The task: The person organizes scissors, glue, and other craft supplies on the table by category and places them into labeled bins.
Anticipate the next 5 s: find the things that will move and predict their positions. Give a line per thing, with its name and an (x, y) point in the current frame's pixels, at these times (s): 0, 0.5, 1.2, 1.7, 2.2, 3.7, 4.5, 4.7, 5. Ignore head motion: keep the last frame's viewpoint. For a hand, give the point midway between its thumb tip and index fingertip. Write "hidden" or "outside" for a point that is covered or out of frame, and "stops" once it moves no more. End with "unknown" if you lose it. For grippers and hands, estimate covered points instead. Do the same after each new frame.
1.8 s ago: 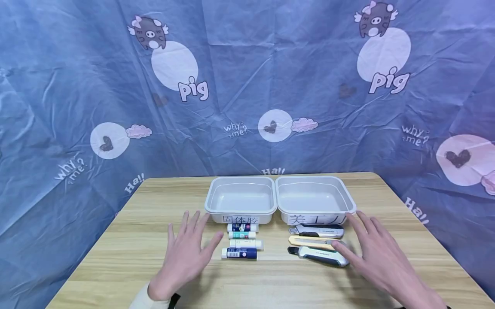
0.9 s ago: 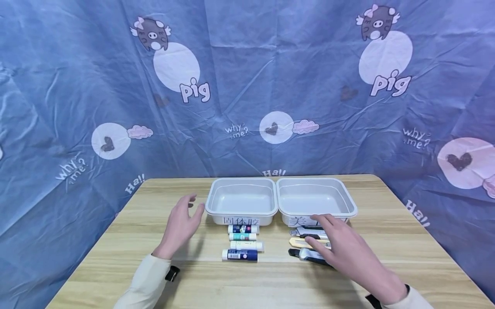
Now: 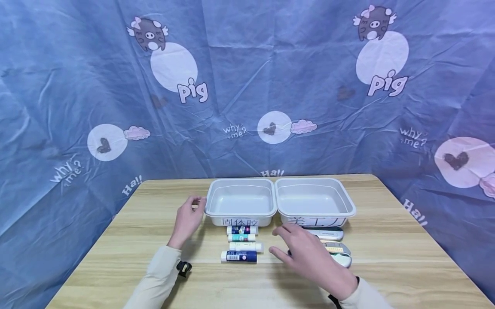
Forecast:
dark blue glue stick: (239, 256) (239, 256) (239, 256) (239, 256) (238, 255) (242, 244) (246, 231) (249, 227) (251, 222)
right hand: (276, 244) (260, 252) (256, 262) (254, 262) (254, 262) (257, 248) (261, 236) (262, 231) (266, 227)

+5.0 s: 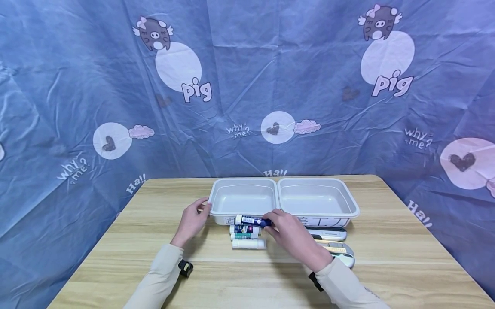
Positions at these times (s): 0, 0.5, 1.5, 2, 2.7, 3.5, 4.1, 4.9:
dark blue glue stick: (254, 221) (258, 216) (264, 208) (266, 209) (267, 208) (253, 208) stops
right hand: (268, 226) (272, 222) (278, 215) (278, 213) (278, 212) (278, 211) (276, 216) (266, 236)

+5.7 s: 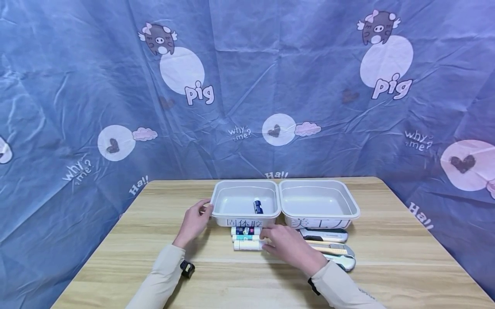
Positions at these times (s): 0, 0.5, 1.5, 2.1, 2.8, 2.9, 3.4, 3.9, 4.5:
white glue stick: (250, 245) (250, 245) (250, 248) (251, 247) (253, 242) (252, 240) (257, 230) (262, 222) (268, 213)
right hand: (266, 247) (266, 250) (265, 251) (265, 249) (266, 244) (266, 243) (270, 234) (276, 226) (284, 217)

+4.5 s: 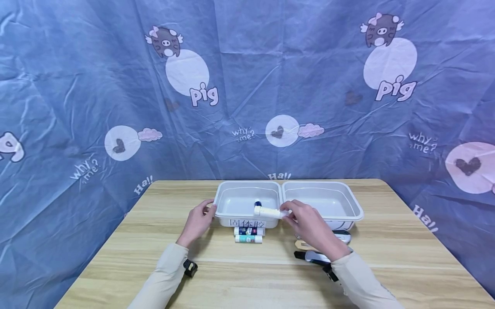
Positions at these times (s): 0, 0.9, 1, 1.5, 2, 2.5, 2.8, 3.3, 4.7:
right hand: (287, 218) (290, 214) (290, 214) (290, 214) (289, 213) (289, 212) (288, 214) (277, 224) (264, 244)

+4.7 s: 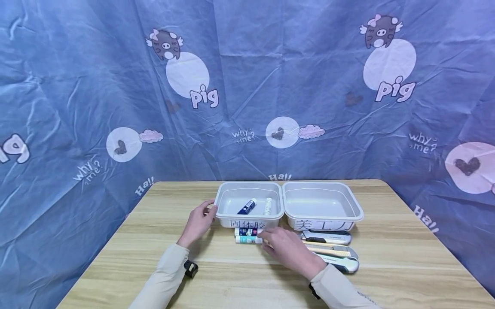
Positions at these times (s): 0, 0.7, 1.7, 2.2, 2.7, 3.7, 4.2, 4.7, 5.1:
teal and white glue stick: (249, 239) (250, 242) (249, 243) (248, 240) (248, 232) (258, 213) (265, 207) (271, 205) (270, 208)
right hand: (265, 245) (264, 246) (260, 248) (258, 244) (259, 236) (268, 218) (277, 210) (282, 208) (281, 210)

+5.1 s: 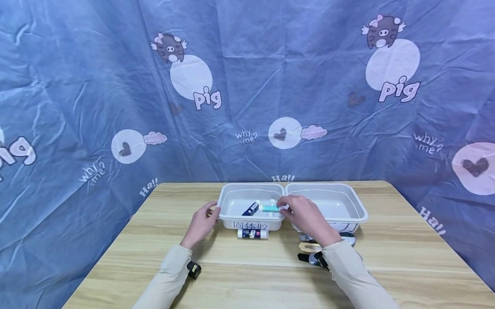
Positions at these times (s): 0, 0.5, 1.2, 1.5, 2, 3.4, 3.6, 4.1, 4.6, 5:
navy glue stick with white ends: (253, 233) (253, 233) (253, 233) (253, 233) (253, 233) (252, 233) (252, 234) (252, 236) (251, 243) (251, 244)
right hand: (284, 211) (284, 213) (284, 214) (278, 218) (268, 227) (261, 243) (261, 244) (261, 243) (264, 246) (266, 247)

